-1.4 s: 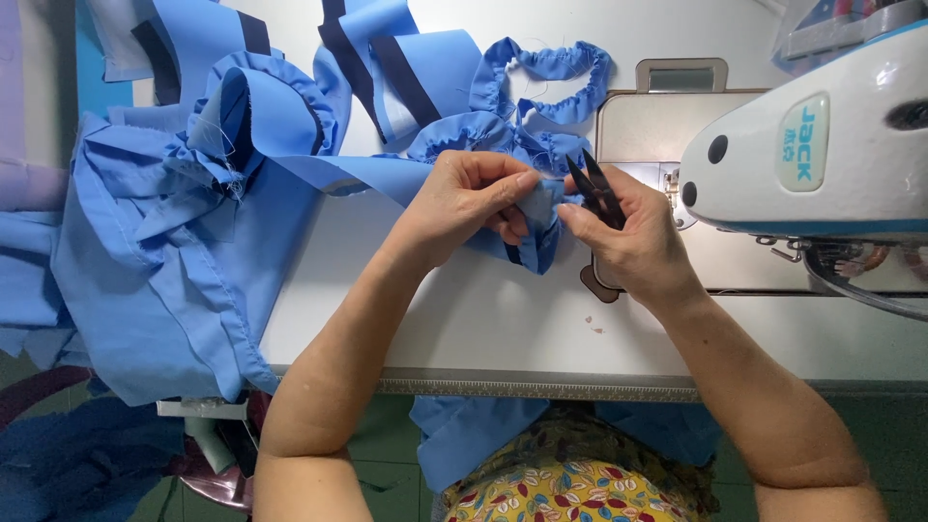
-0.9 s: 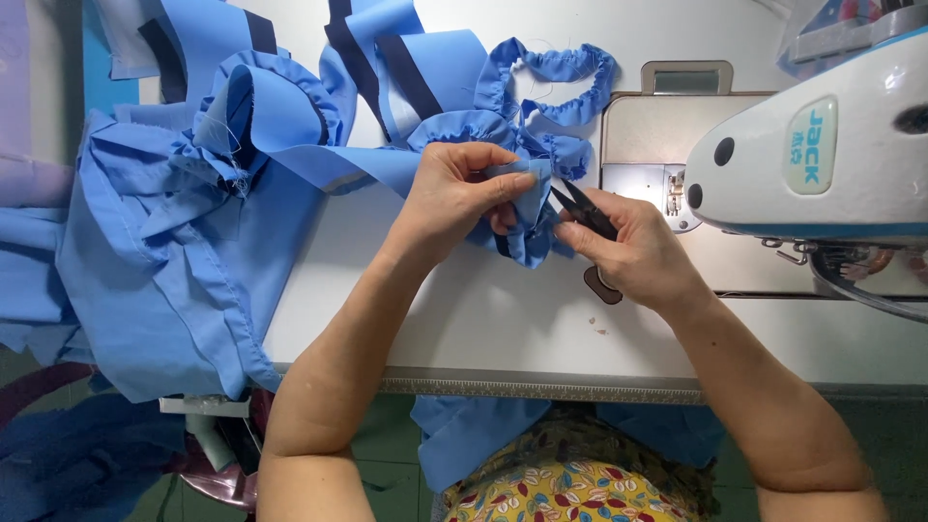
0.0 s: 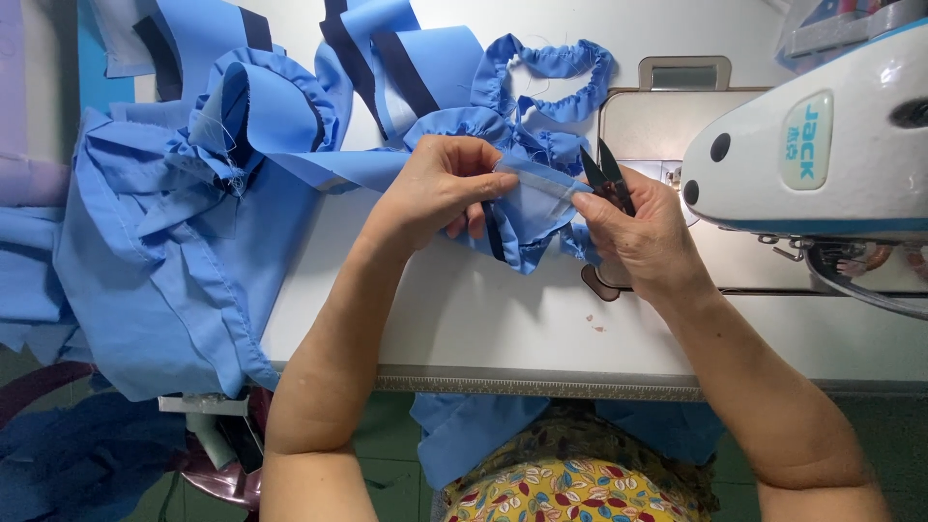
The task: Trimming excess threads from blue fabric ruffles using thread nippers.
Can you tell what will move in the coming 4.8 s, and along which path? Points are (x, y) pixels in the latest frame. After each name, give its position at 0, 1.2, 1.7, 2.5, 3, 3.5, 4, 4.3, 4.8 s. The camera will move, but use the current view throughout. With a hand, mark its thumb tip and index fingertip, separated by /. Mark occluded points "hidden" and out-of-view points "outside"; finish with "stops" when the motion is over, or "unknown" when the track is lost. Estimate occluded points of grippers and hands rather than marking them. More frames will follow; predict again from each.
black thread nippers: (609, 184) (620, 171) (610, 181) (585, 207) (578, 190) (578, 190) (585, 191) stops
blue ruffled fabric strip with navy trim: (374, 170) (379, 171) (382, 172) (374, 183) (399, 217) stops
left hand: (519, 189)/(515, 185) (531, 191)/(530, 173) (540, 196)/(541, 175) (536, 163)/(539, 164) (536, 157)/(551, 156) (538, 160)/(554, 157) stops
right hand: (574, 197)/(578, 207) (582, 191)/(583, 189) (570, 199)/(570, 186) (575, 214)/(562, 184) (566, 199)/(561, 149) stops

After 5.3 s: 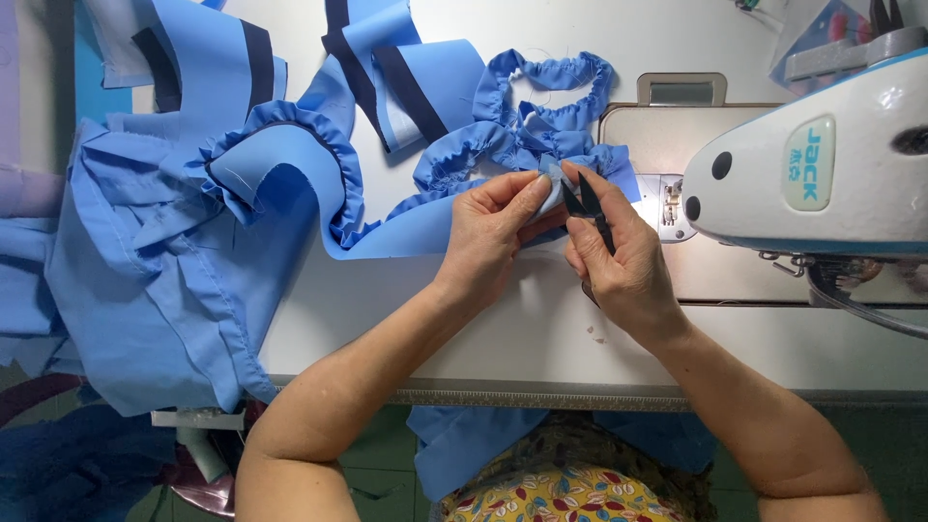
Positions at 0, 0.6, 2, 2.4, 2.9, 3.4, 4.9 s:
black thread nippers: (587, 209) (588, 207) (586, 210) (585, 208) (585, 208) (593, 202) (621, 196)
right hand: (575, 217)/(562, 169) (577, 213)/(562, 174) (576, 217)/(567, 168) (575, 215)/(563, 171) (574, 215)/(563, 169) (578, 210)/(563, 172) (587, 200)/(588, 206)

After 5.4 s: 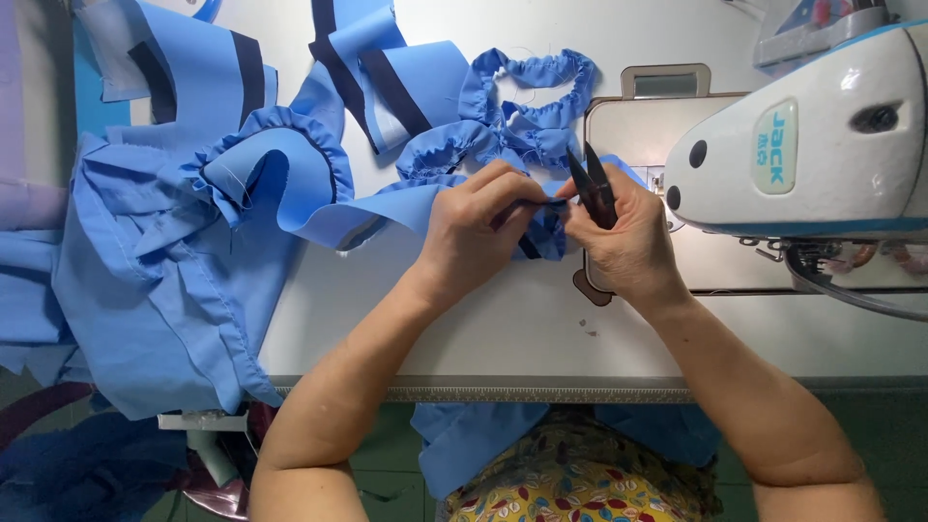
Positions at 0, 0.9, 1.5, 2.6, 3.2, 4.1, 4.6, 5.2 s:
black thread nippers: (593, 188) (600, 192) (581, 216) (581, 211) (601, 182) (602, 190) (727, 294) (727, 294)
blue ruffled fabric strip with navy trim: (389, 209) (394, 213) (395, 213) (395, 214) (396, 208) (394, 208) (400, 219) (392, 231)
left hand: (530, 198)/(546, 198) (522, 195)/(528, 211) (522, 193)/(524, 214) (520, 196)/(526, 219) (533, 202)/(530, 231) (537, 202)/(553, 167) (549, 229)/(550, 221) (556, 237)/(560, 186)
right hand: (566, 207)/(563, 198) (564, 209)/(563, 190) (554, 213)/(558, 203) (556, 209)/(555, 202) (573, 195)/(574, 202) (589, 197)/(596, 174) (610, 272)/(626, 234) (598, 250)/(616, 225)

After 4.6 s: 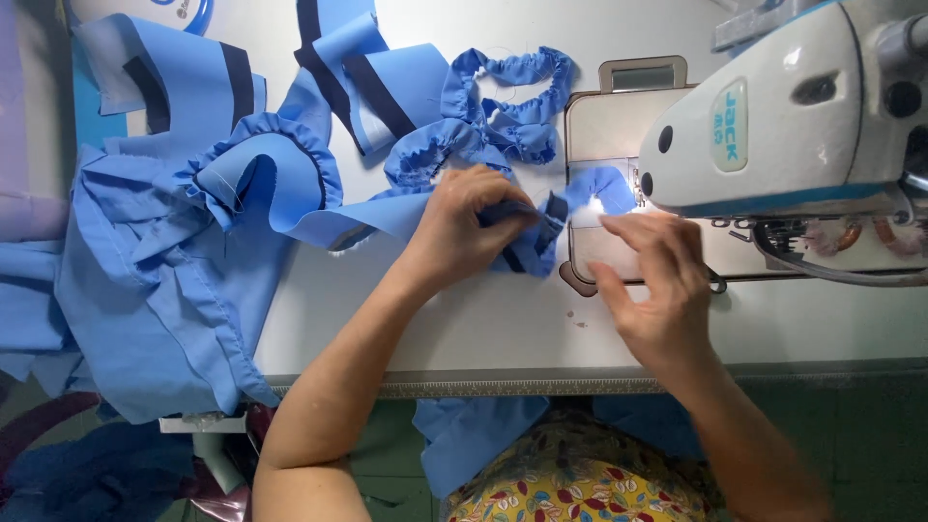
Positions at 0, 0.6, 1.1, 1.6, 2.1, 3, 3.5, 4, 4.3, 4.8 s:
black thread nippers: (710, 280) (710, 280) (658, 245) (575, 257) (525, 200) (534, 198) (536, 196) (555, 186) (526, 208) (526, 209)
blue ruffled fabric strip with navy trim: (383, 216) (374, 228) stops
left hand: (530, 220)/(530, 212) (534, 227)/(536, 177) (532, 211)/(526, 163) (516, 191)/(504, 147) (496, 174)/(487, 144) (510, 182)/(496, 145) (512, 183)/(500, 141) (518, 191)/(503, 141) (501, 181)/(489, 135) (496, 176)/(488, 135)
right hand: (592, 261)/(604, 222) (578, 239)/(595, 213) (638, 245)/(655, 216) (575, 260)/(568, 241) (526, 212)/(512, 166) (532, 206)/(514, 173) (534, 204)/(515, 176) (543, 196)/(525, 174) (527, 218)/(512, 174) (528, 220)/(513, 168)

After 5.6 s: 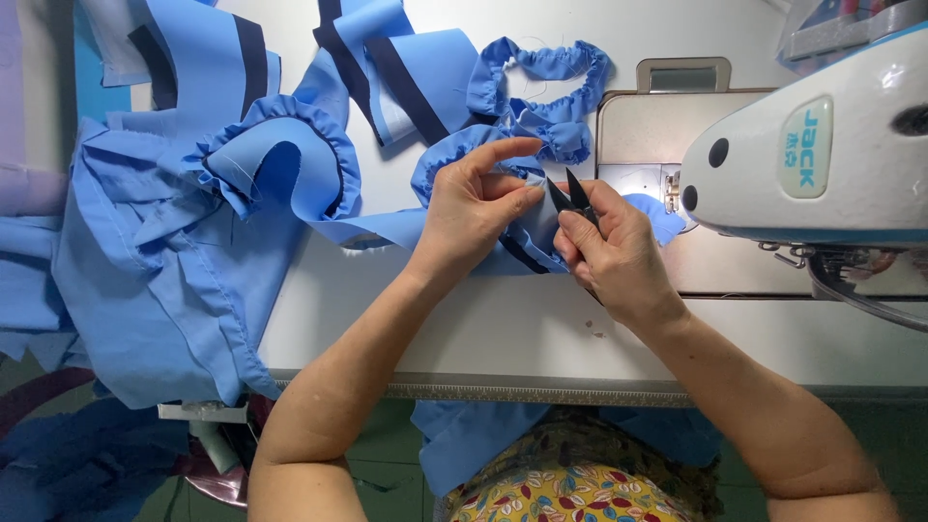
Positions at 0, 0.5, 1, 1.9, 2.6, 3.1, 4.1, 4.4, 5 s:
black thread nippers: (574, 204) (577, 202) (573, 206) (595, 193) (570, 208) (574, 198) (587, 204) (570, 205) (606, 180)
left hand: (543, 192)/(534, 143) (540, 198)/(541, 142) (538, 190)/(536, 131) (541, 188)/(539, 131) (538, 182)/(540, 124) (541, 192)/(544, 134) (508, 175)/(533, 203) (513, 176)/(520, 201) (539, 182)/(540, 197)
right hand: (564, 213)/(543, 193) (565, 213)/(546, 189) (563, 217)/(545, 182) (574, 206)/(557, 183) (563, 218)/(549, 173) (568, 208)/(551, 181) (575, 210)/(561, 172) (561, 223)/(546, 180) (577, 189)/(568, 192)

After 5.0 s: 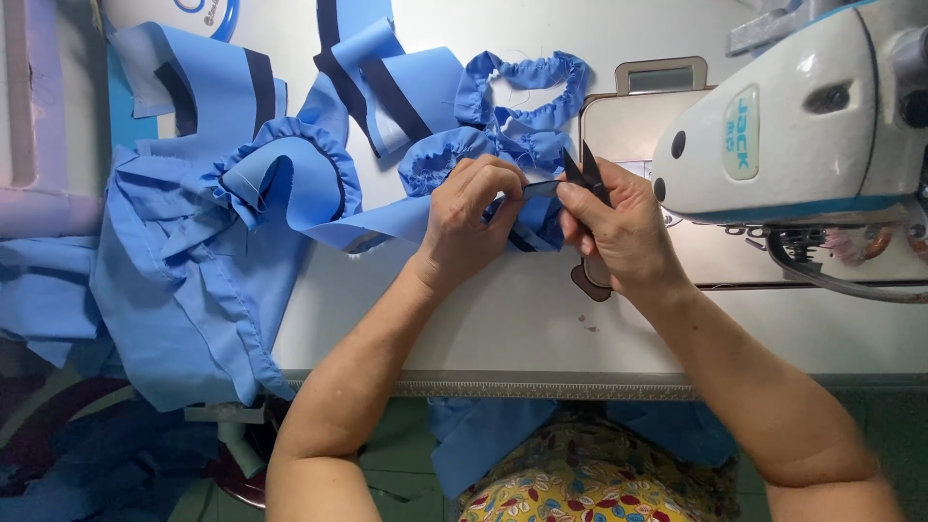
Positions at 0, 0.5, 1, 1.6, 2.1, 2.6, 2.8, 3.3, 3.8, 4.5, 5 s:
black thread nippers: (587, 178) (592, 171) (590, 176) (588, 186) (556, 208) (577, 200) (570, 221) (571, 215) (581, 211) (590, 185) (570, 198)
left hand: (525, 184)/(524, 197) (523, 186)/(529, 200) (520, 181)/(534, 202) (517, 189)/(522, 204) (517, 183)/(527, 204) (527, 201)/(530, 214) (536, 204)/(536, 216) (533, 201)/(545, 212) (532, 209)/(535, 211) (526, 209)/(523, 213) (539, 211)/(534, 217)
right hand: (560, 188)/(552, 191) (567, 184)/(561, 180) (565, 186)/(561, 182) (571, 189)/(554, 167) (547, 219)/(529, 181) (547, 203)/(537, 185) (544, 207)/(535, 205) (544, 208)/(540, 199) (552, 225)/(550, 219) (559, 191)/(557, 192) (544, 210)/(546, 225)

